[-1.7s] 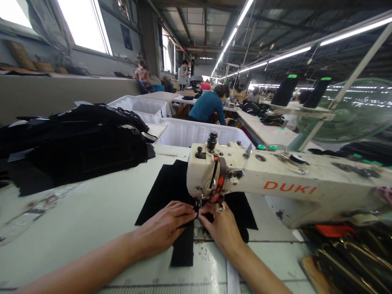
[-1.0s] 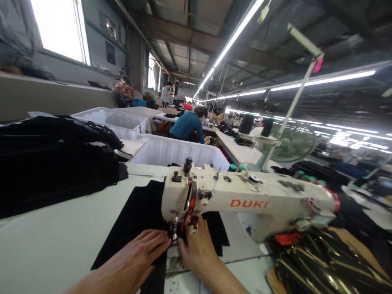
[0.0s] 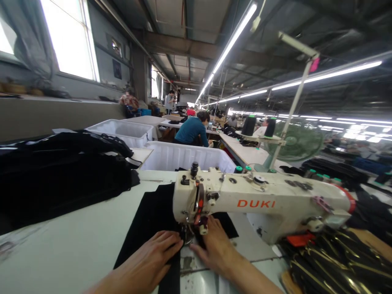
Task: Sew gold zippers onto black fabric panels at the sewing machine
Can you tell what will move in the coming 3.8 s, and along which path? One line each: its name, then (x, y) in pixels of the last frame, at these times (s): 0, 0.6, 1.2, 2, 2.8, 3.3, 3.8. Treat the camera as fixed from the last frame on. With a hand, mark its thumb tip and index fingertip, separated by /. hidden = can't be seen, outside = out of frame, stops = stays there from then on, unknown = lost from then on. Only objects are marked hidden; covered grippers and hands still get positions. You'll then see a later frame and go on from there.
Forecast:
left hand: (167, 262)/(189, 245) (170, 259)/(189, 242) (172, 246)/(184, 238) (171, 258)/(190, 243) (169, 253)/(189, 240) (172, 246)/(188, 233) (176, 248)/(188, 232)
right hand: (193, 239)/(192, 219) (191, 241)/(185, 237) (190, 239)/(185, 241) (189, 242)/(185, 242) (193, 241)/(185, 238) (191, 239)/(183, 232) (192, 235)/(189, 237)

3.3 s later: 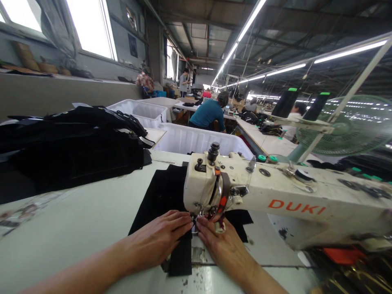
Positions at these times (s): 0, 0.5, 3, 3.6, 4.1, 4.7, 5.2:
black fabric panel: (173, 203) (173, 203) hidden (115, 293) (115, 293) (115, 293) (134, 269)
gold zipper on black tape: hidden hidden hidden outside outside outside (192, 282)
right hand: (201, 231)/(193, 222) (204, 228)/(199, 228) outside outside outside (201, 268)/(186, 260) (201, 269)/(192, 248)

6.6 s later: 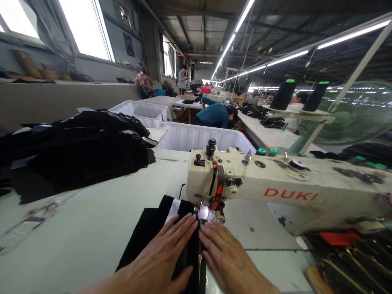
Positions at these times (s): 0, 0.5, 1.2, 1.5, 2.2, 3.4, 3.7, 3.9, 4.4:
black fabric panel: (162, 246) (162, 246) (164, 237) (164, 237) (161, 238) (142, 287) outside (145, 291) (151, 280)
gold zipper on black tape: (201, 260) (200, 258) (201, 248) (202, 247) (202, 249) (202, 277) (238, 247) (209, 267) (201, 292)
left hand: (184, 266)/(199, 224) (183, 267)/(201, 223) (184, 257)/(201, 218) (187, 256)/(200, 217) (186, 256)/(200, 216) (169, 282)/(185, 259) (172, 279)/(185, 249) (170, 289)/(187, 258) outside
right hand: (205, 251)/(197, 234) (209, 236)/(200, 217) (205, 227)/(198, 214) (210, 223)/(197, 215) (205, 225)/(194, 217) outside (254, 249)/(246, 261) outside outside

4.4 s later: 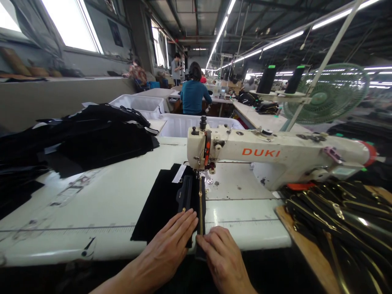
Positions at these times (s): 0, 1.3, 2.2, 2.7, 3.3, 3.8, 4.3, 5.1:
black fabric panel: (168, 206) hidden (172, 187) (174, 188) (173, 188) (172, 178) (173, 172) (174, 166)
gold zipper on black tape: (201, 214) (200, 200) (201, 203) (201, 203) (200, 201) (200, 194) (198, 183) (198, 180)
right hand: (207, 244)/(196, 238) (210, 197)/(195, 187) (208, 177)/(207, 177) (207, 177)/(208, 181) (210, 183)/(204, 178) (211, 189)/(200, 178) (208, 195)/(198, 192) (211, 192)/(199, 181)

